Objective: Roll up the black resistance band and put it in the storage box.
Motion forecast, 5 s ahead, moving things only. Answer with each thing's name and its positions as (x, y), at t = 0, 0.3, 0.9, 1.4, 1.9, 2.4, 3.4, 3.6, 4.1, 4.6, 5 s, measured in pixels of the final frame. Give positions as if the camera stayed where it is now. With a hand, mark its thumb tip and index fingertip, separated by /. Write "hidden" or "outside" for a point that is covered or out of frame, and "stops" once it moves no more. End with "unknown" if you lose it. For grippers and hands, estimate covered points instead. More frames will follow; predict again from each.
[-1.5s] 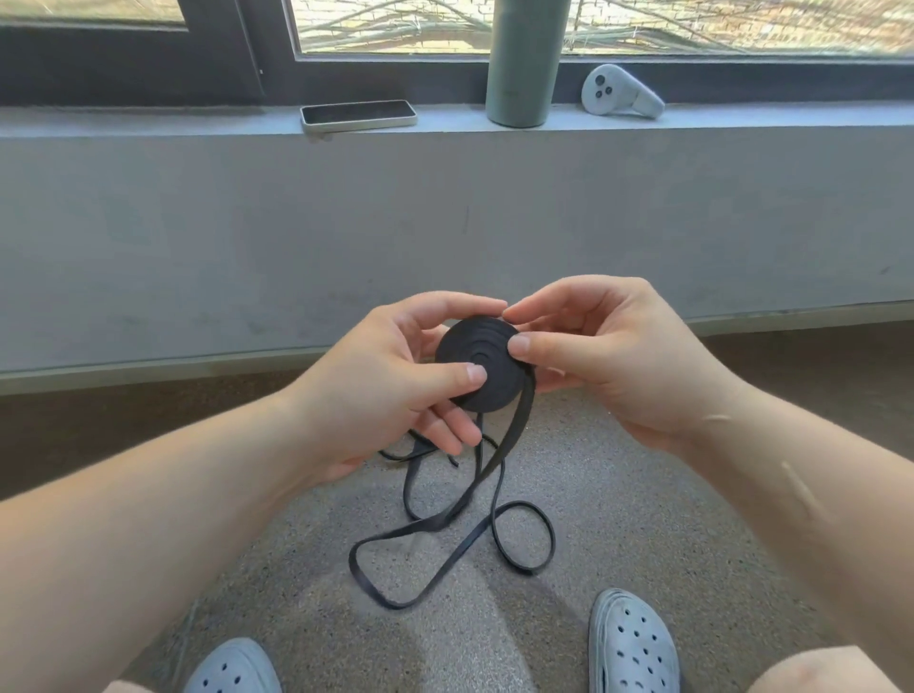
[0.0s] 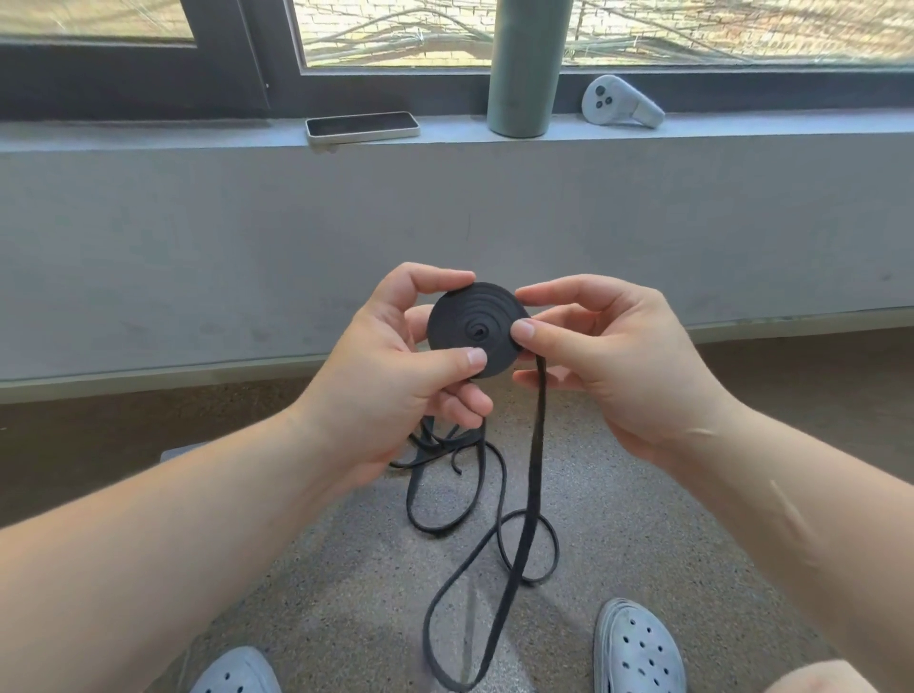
black resistance band: (477, 330) (471, 325) (490, 339) (475, 327) (484, 323) (495, 349) (481, 346) (467, 318) (490, 340) (475, 317) (483, 343)
left hand: (481, 358)/(478, 289) (477, 350)/(463, 280) (479, 348)/(463, 301) (476, 341)/(461, 283) (479, 334)/(459, 288) (491, 363)/(501, 300) (485, 354)/(493, 294) (471, 327)/(466, 270) (481, 346)/(482, 291) (469, 326)/(470, 269) (483, 354)/(498, 281)
right hand: (518, 332)/(518, 305) (510, 329)/(529, 330) (530, 331)/(525, 311) (512, 336)/(521, 308) (518, 329)/(526, 309) (531, 332)/(531, 311) (524, 329)/(522, 308) (517, 331)/(525, 307) (531, 332)/(528, 314) (515, 324)/(525, 305) (524, 331)/(521, 305)

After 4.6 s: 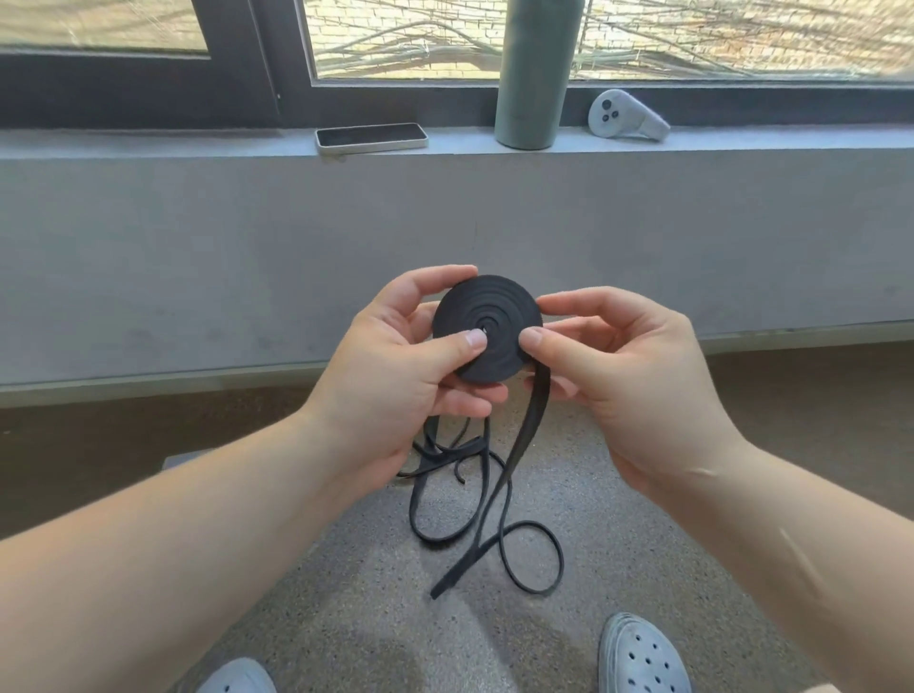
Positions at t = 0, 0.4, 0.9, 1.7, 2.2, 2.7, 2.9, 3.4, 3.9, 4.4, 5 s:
black resistance band: (487, 329) (495, 355) (484, 332) (502, 357) (487, 333) (502, 357) (488, 337) (496, 352) (493, 346) (503, 357) (515, 378)
left hand: (481, 338)/(483, 281) (495, 366)/(511, 294) (491, 341)/(491, 280) (504, 359)/(516, 302) (487, 337)/(476, 290) (494, 366)/(506, 302) (482, 346)/(478, 288) (488, 354)/(478, 291) (492, 347)/(494, 294) (486, 326)/(488, 311) (501, 368)/(508, 323)
right hand: (528, 337)/(537, 317) (537, 344)/(534, 318) (537, 342)/(546, 320) (543, 336)/(546, 319) (527, 354)/(547, 336) (542, 342)/(545, 322) (533, 346)/(538, 313) (539, 349)/(534, 317) (540, 341)/(545, 322) (543, 345)/(552, 329) (543, 360)/(545, 344)

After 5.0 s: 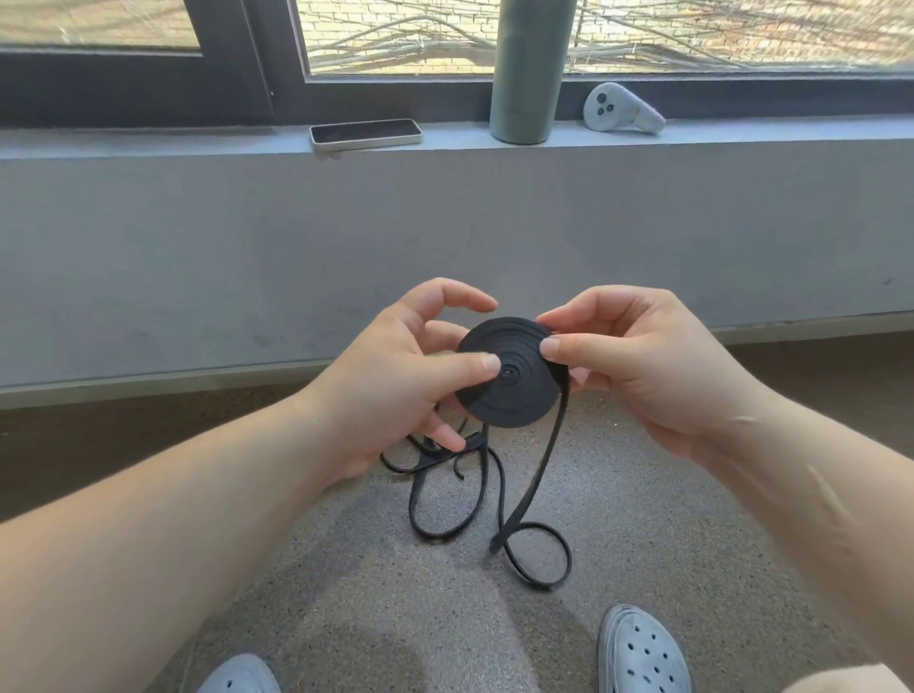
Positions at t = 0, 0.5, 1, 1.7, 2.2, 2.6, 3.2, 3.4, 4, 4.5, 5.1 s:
black resistance band: (510, 372) (488, 347) (510, 379) (500, 359) (490, 343) (488, 354) (493, 362) (484, 360) (476, 347) (490, 376) (491, 368)
left hand: (496, 362)/(503, 316) (483, 350)/(490, 291) (502, 374)/(530, 317) (492, 357)/(510, 299) (481, 342)/(495, 283) (479, 358)/(473, 310) (493, 362)/(502, 305) (485, 360)/(497, 300) (478, 343)/(474, 295) (492, 373)/(512, 320) (494, 363)/(506, 306)
right hand: (538, 353)/(540, 337) (526, 346)/(533, 318) (536, 352)/(540, 336) (563, 348)/(565, 333) (545, 333)/(558, 337) (534, 342)/(530, 322) (540, 363)/(548, 341) (554, 358)/(556, 340) (525, 342)/(522, 321) (527, 355)/(525, 331) (531, 364)/(526, 305)

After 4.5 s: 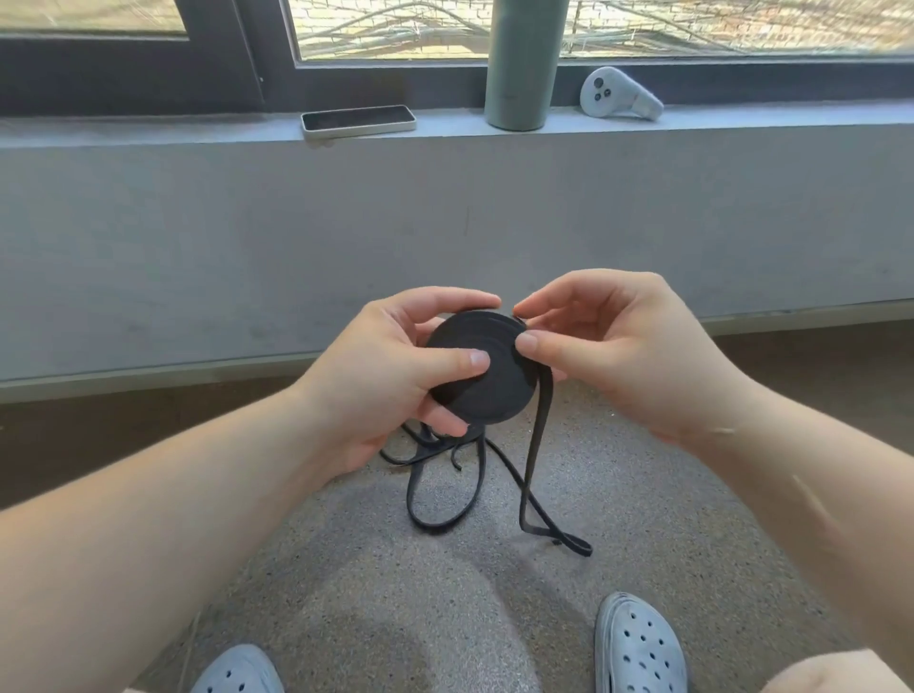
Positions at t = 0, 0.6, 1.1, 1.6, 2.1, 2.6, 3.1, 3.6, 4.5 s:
black resistance band: (483, 366) (483, 357) (467, 342) (495, 365) (497, 386) (475, 344) (481, 350) (494, 394) (469, 325)
left hand: (485, 362)/(505, 309) (487, 352)/(498, 294) (469, 332)/(476, 279) (474, 344)/(447, 333) (497, 387)/(520, 330) (470, 347)/(471, 287) (457, 311)/(437, 315) (492, 383)/(519, 323) (453, 324)/(443, 271)
right hand: (521, 344)/(518, 319) (524, 352)/(520, 293) (525, 343)/(538, 330) (533, 339)/(519, 304) (526, 346)/(534, 329) (543, 329)/(543, 318) (532, 337)/(518, 300) (531, 361)/(531, 347) (522, 330)/(521, 290)

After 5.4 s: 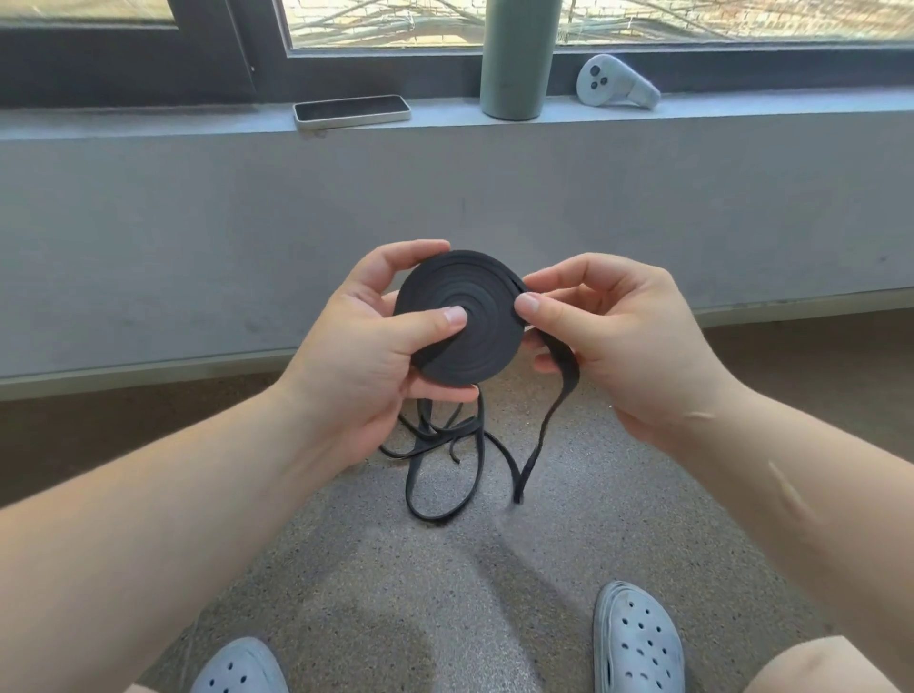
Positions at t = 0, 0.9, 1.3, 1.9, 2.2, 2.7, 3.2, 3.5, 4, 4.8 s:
black resistance band: (460, 317) (488, 350) (461, 313) (495, 378) (490, 367) (470, 335) (478, 321) (489, 350) (465, 322) (451, 305)
left hand: (461, 317)/(456, 250) (492, 349)/(498, 282) (461, 310)/(447, 244) (493, 364)/(510, 295) (487, 353)/(504, 296) (467, 319)/(471, 259) (469, 322)/(460, 265) (499, 350)/(507, 267) (461, 314)/(472, 249) (447, 303)/(430, 243)
right hand: (520, 305)/(525, 299) (527, 308)/(535, 303) (522, 303)/(533, 306) (530, 335)/(532, 327) (531, 327)/(539, 316) (536, 323)/(537, 311) (530, 306)/(526, 280) (533, 316)/(520, 291) (581, 292)/(584, 282) (513, 317)/(522, 307)

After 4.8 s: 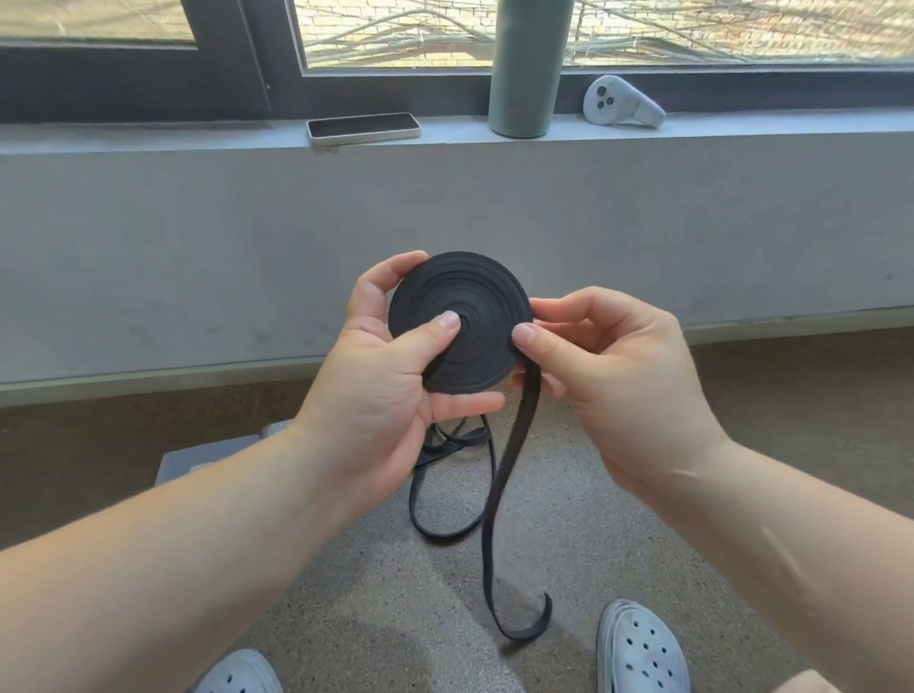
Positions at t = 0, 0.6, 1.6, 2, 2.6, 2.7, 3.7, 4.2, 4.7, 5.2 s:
black resistance band: (460, 321) (505, 403) (482, 357) (491, 351) (488, 372) (475, 356) (488, 355) (474, 317) (482, 350) (473, 319)
left hand: (457, 319)/(440, 260) (500, 373)/(525, 312) (464, 333)/(477, 289) (468, 332)/(469, 291) (493, 370)/(503, 298) (480, 354)/(484, 285) (486, 355)/(490, 283) (470, 327)/(451, 262) (482, 360)/(489, 277) (471, 327)/(451, 261)
right hand: (521, 333)/(530, 324) (545, 357)/(538, 343) (542, 335)/(554, 335) (539, 322)/(538, 307) (536, 342)/(537, 318) (541, 344)/(545, 326) (542, 329)/(544, 313) (531, 324)/(552, 319) (538, 322)/(540, 312) (529, 317)/(545, 308)

